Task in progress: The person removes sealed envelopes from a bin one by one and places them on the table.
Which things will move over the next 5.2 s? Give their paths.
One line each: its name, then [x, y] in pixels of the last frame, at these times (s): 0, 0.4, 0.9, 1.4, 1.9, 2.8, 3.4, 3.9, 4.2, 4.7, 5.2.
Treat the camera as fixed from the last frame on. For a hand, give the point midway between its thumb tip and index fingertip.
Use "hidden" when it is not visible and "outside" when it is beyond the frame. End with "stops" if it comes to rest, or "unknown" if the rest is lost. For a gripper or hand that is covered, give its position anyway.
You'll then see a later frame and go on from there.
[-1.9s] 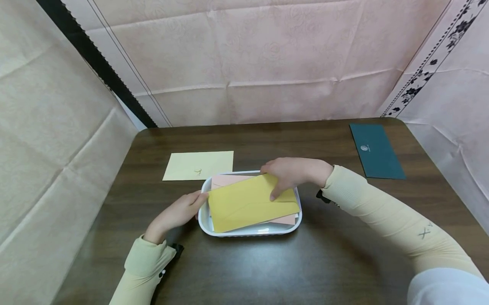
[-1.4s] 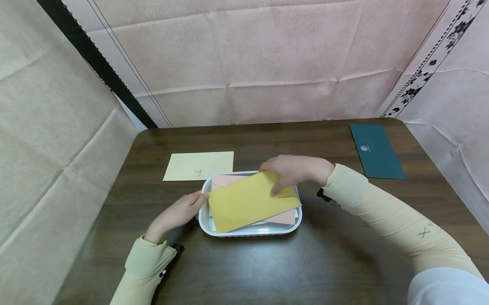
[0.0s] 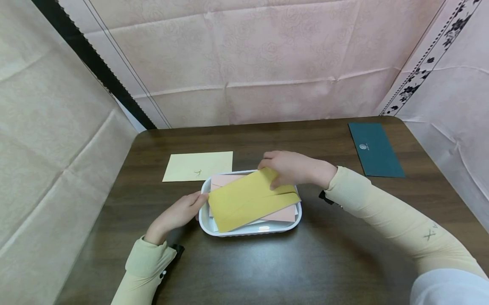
yellow envelope: [252, 198] [252, 198] [252, 198] [252, 198] [251, 199] [251, 199] [251, 199] [252, 200] [252, 199] [256, 188] [260, 164]
right hand: [264, 180] [265, 180] [264, 180] [265, 179] [265, 179] [265, 179] [265, 180] [262, 176] [261, 174] [266, 161] [276, 142]

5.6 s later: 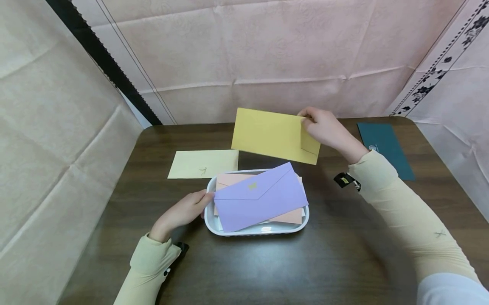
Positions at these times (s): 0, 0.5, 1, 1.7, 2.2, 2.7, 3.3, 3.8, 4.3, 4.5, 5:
yellow envelope: [276, 135] [278, 131] [273, 143] [272, 149] [273, 152] stops
right hand: [299, 119] [301, 119] [292, 133] [294, 148] [295, 155] [297, 156] [298, 157] [299, 158] [299, 158] [299, 157] [294, 149]

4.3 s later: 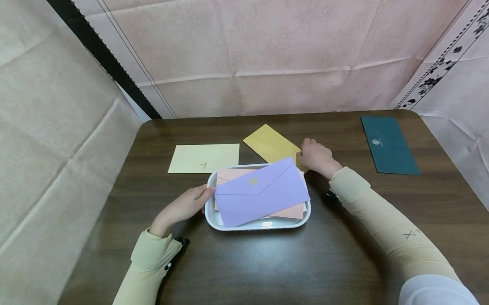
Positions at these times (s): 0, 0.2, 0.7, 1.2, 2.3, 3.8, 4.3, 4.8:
purple envelope with gold butterfly: [261, 194] [261, 194] [261, 194] [261, 194] [261, 197] [260, 190] [261, 188] [264, 173]
right hand: [301, 152] [301, 152] [296, 143] [282, 141] [263, 178] [266, 170] [268, 166] [277, 154]

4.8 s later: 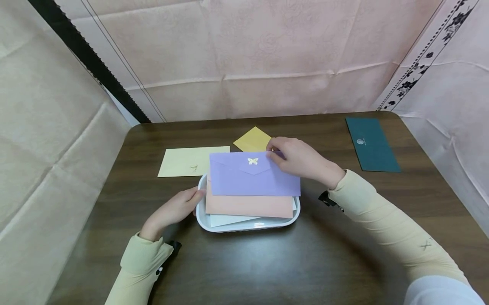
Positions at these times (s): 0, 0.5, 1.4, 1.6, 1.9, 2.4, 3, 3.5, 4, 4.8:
purple envelope with gold butterfly: [254, 174] [261, 160] [270, 151] [272, 146] [276, 139] [287, 131] [308, 124] [312, 128] [317, 135] [319, 143]
right hand: [266, 155] [275, 145] [289, 137] [292, 134] [298, 130] [311, 122] [332, 121] [334, 127] [338, 134] [337, 141]

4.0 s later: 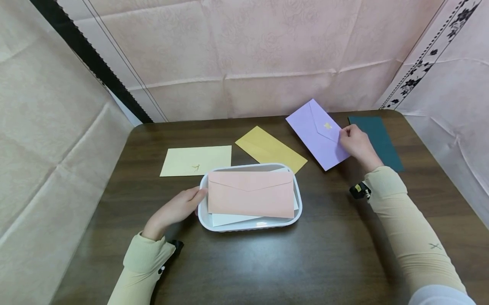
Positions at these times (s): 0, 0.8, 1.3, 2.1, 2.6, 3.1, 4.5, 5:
right hand: [340, 133] [339, 140] [333, 142] [332, 135] stops

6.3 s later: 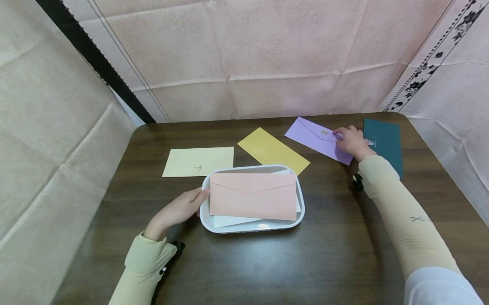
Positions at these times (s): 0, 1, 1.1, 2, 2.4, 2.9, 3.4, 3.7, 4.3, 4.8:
right hand: [333, 139] [332, 138] [332, 139] [326, 132] [314, 131] [300, 134] [289, 138] [285, 139] [275, 154] [270, 164]

